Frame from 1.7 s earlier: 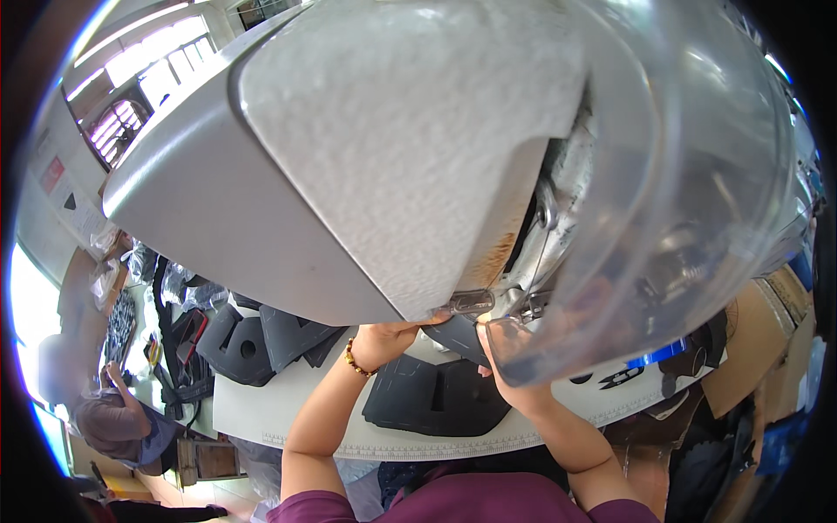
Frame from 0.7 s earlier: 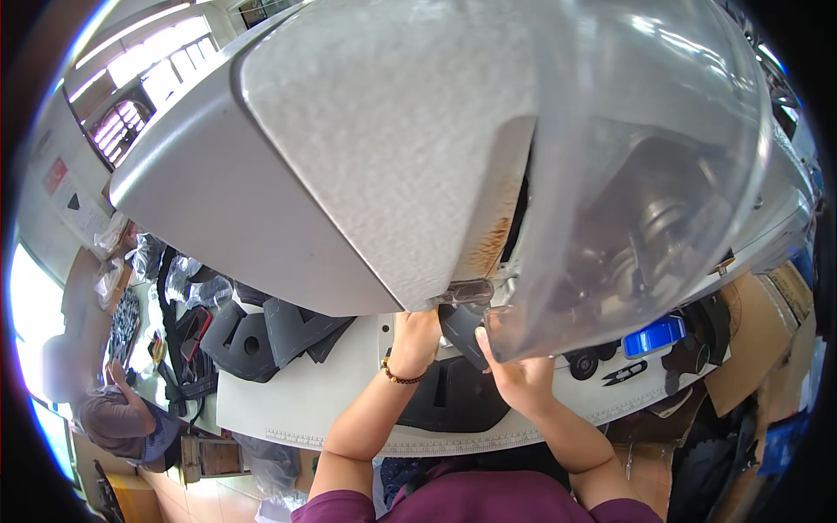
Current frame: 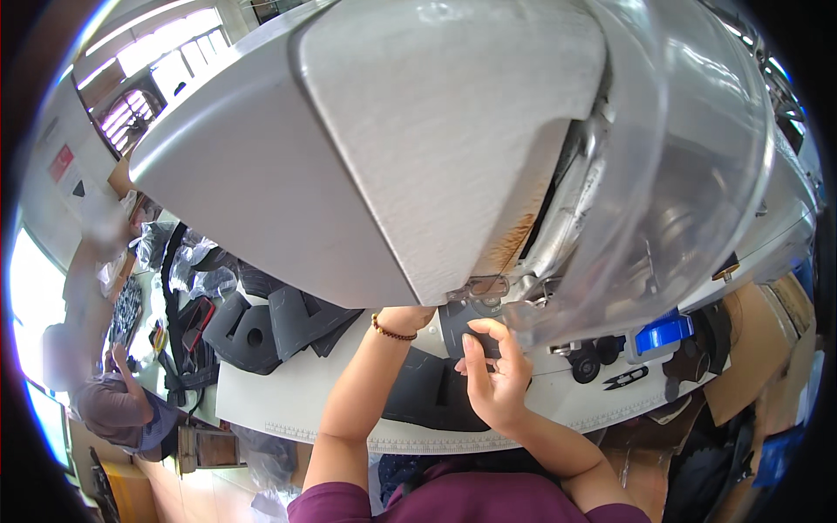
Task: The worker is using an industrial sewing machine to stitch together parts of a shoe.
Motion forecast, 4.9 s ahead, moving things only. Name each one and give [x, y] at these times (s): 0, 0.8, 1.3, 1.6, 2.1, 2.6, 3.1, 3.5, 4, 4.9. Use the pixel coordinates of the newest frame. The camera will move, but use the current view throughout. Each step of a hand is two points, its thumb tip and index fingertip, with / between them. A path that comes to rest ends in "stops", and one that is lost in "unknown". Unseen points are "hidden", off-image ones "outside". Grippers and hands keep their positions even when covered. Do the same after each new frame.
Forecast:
black slotted shoe panel with round dial: [460, 327] [320, 312] [403, 386] [414, 386] [342, 323] stops
black slotted shoe panel with round hole: [438, 392] [438, 392] [438, 392] [438, 392] [438, 392] [457, 384] [459, 386] [457, 393] [430, 383] [438, 376]
round black plastic dial base: hidden hidden hidden hidden hidden hidden [566, 319] [563, 323] [506, 353] [493, 378]
left hand: [434, 241]/[440, 224] [347, 328]/[336, 296] [388, 387]/[431, 361] [395, 387]/[428, 360] [350, 334]/[370, 330] [427, 412]/[399, 359] [424, 412]/[407, 366] [410, 403]/[411, 364] [351, 370]/[354, 333] [397, 373]/[393, 357]
right hand: [468, 342]/[473, 326] [448, 363]/[444, 343] [489, 360]/[459, 364] [499, 366]/[472, 366] [526, 336]/[526, 331] [564, 299]/[568, 308] [589, 312]/[574, 336] [567, 341]/[568, 330] [505, 376]/[494, 359] [454, 405]/[451, 388]

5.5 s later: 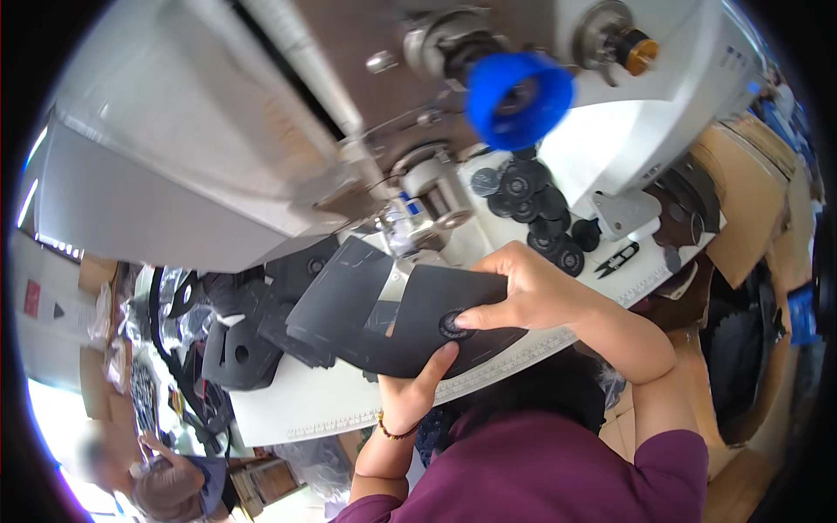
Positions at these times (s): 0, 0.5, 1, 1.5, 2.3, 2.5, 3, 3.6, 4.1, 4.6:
black slotted shoe panel with round hole: [408, 314] [407, 305] [404, 308] [404, 308] [388, 307] [383, 286] [415, 262] [410, 267] [409, 269] [404, 261]
round black plastic dial base: [456, 324] [449, 317] [444, 320] [443, 319] [427, 316] [417, 298] hidden hidden hidden hidden
left hand: [451, 345]/[429, 313] [452, 347]/[430, 315] [446, 350]/[420, 309] [444, 349]/[420, 309] [429, 339]/[405, 304] [415, 322]/[400, 288] [410, 252]/[399, 236] [410, 247]/[403, 222] [406, 255]/[399, 224] [393, 262]/[368, 244]
right hand: [466, 330]/[454, 304] [464, 313]/[459, 300] [457, 320]/[449, 301] [453, 319]/[446, 298] [453, 307]/[435, 260] [441, 303]/[431, 288] [459, 235]/[471, 238] [456, 244]/[461, 231] [453, 239]/[465, 232] [452, 248]/[462, 221]

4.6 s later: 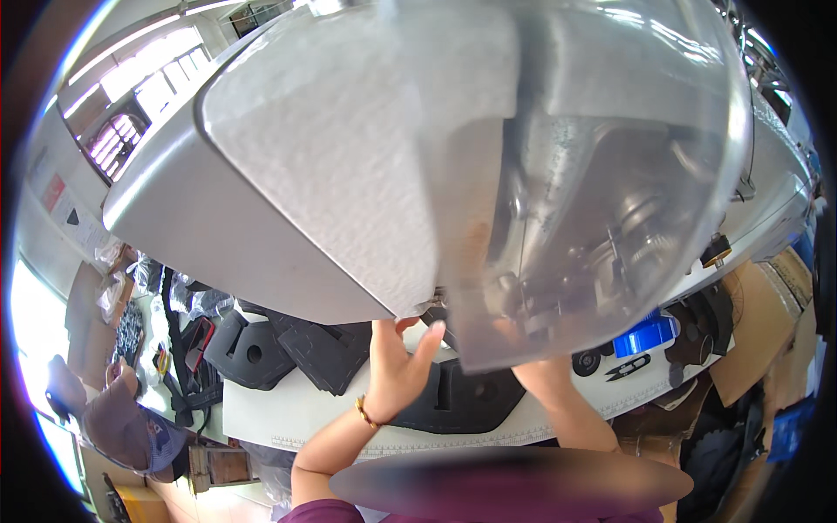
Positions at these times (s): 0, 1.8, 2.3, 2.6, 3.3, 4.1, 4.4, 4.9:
black slotted shoe panel with round hole: [451, 332] [475, 336] [469, 335] [459, 322] [447, 325] [470, 333] [474, 334] [467, 331]
left hand: [437, 328]/[417, 303] [445, 352]/[466, 328] [431, 351]/[456, 323] [467, 354]/[480, 323] [470, 355]/[476, 331] [454, 353]/[473, 329] [444, 350]/[466, 326] [456, 354]/[465, 324]
right hand: [494, 331]/[510, 311] [495, 325]/[501, 315] [495, 318]/[498, 314] [525, 246]/[533, 225] [504, 278]/[512, 261] [492, 317]/[499, 303] [494, 329]/[499, 319] [515, 325]/[523, 312]

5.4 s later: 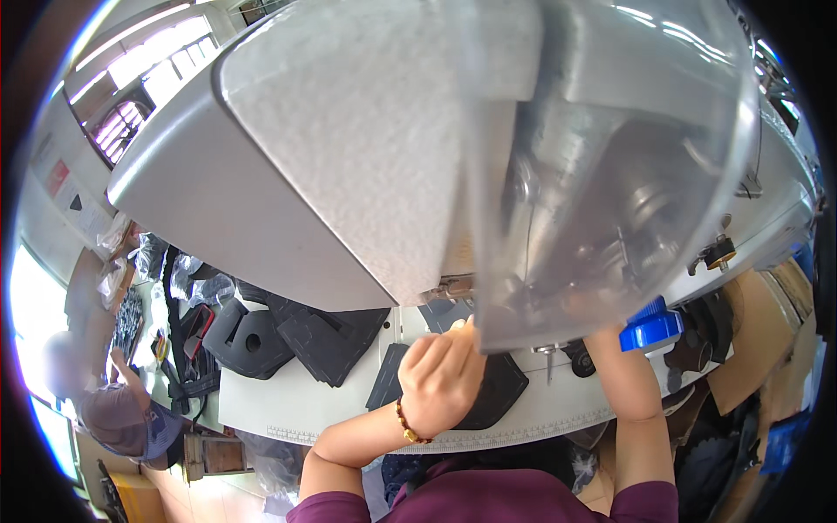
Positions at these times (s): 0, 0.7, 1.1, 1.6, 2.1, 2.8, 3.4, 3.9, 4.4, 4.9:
black slotted shoe panel with round hole: [451, 318] [455, 316] [474, 325] [479, 331] [476, 332] [482, 337] [479, 328] [475, 330] stops
left hand: [472, 351]/[478, 337] [468, 348]/[477, 324] [466, 346]/[475, 325] [449, 337]/[467, 328] [444, 341]/[463, 320] [463, 362]/[470, 346] [452, 350]/[468, 325] [434, 342]/[461, 321] [448, 347]/[475, 318] [450, 350]/[468, 328]
right hand: [537, 278]/[543, 258] [518, 280]/[529, 258] [515, 290]/[529, 266] [503, 303]/[521, 278] [493, 316]/[513, 291] [529, 283]/[538, 266] [518, 309]/[523, 299] [501, 328]/[502, 306] [528, 307]/[527, 297] [508, 307]/[512, 292]

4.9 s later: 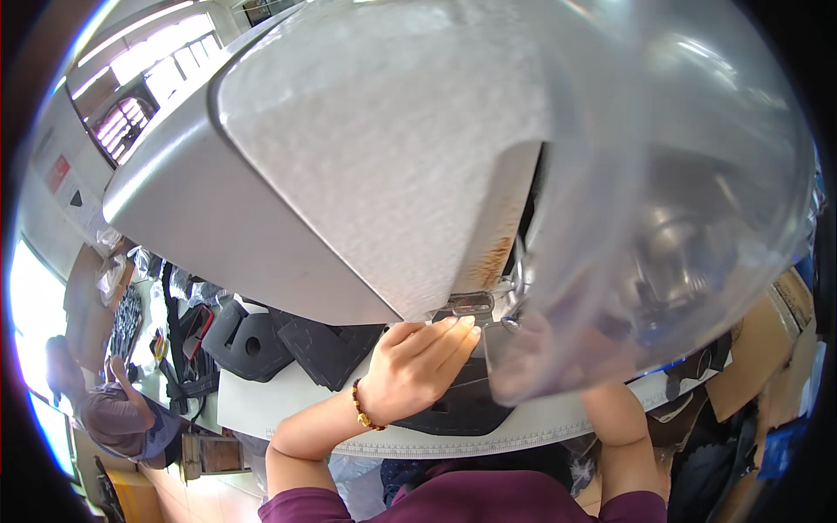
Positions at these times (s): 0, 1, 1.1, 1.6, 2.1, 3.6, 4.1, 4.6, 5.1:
black slotted shoe panel with round hole: [475, 343] [475, 343] [467, 335] [485, 337] [484, 329] [419, 338] [422, 334] [426, 331] [470, 341]
left hand: [451, 357]/[469, 335] [447, 365]/[458, 339] [492, 385]/[477, 342] [461, 360]/[480, 327] [427, 344]/[448, 332] [464, 360]/[475, 330] [467, 357]/[474, 334] [454, 357]/[471, 339] [447, 356]/[464, 325]
right hand: [510, 314]/[513, 300] [504, 329]/[511, 316] [520, 292]/[517, 279] [515, 314]/[521, 312] [513, 295]/[511, 278] [509, 303]/[504, 300] [506, 316]/[507, 309] [503, 328]/[505, 322] [506, 333]/[505, 314]

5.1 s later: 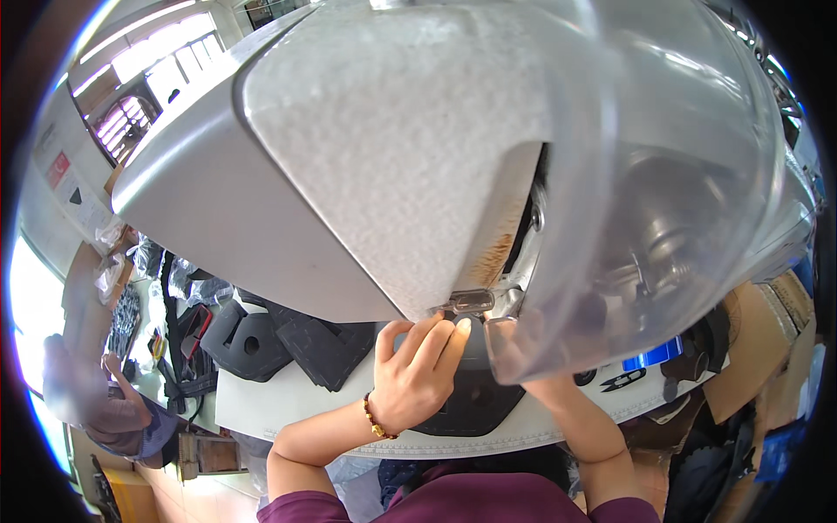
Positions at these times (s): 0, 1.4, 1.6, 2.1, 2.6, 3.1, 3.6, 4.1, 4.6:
left hand: [445, 357]/[462, 326] [443, 356]/[465, 328] [437, 354]/[463, 325] [454, 365]/[471, 340] [445, 358]/[464, 336] [443, 353]/[460, 331] [433, 352]/[457, 331] [421, 331]/[453, 323] [426, 310]/[446, 307]
right hand: [504, 335]/[503, 316] [492, 355]/[498, 331] [488, 357]/[498, 332] [515, 316]/[513, 286] [503, 331]/[502, 318] [491, 356]/[494, 332] [489, 346]/[489, 336] [489, 356]/[485, 346] [469, 353]/[470, 351]

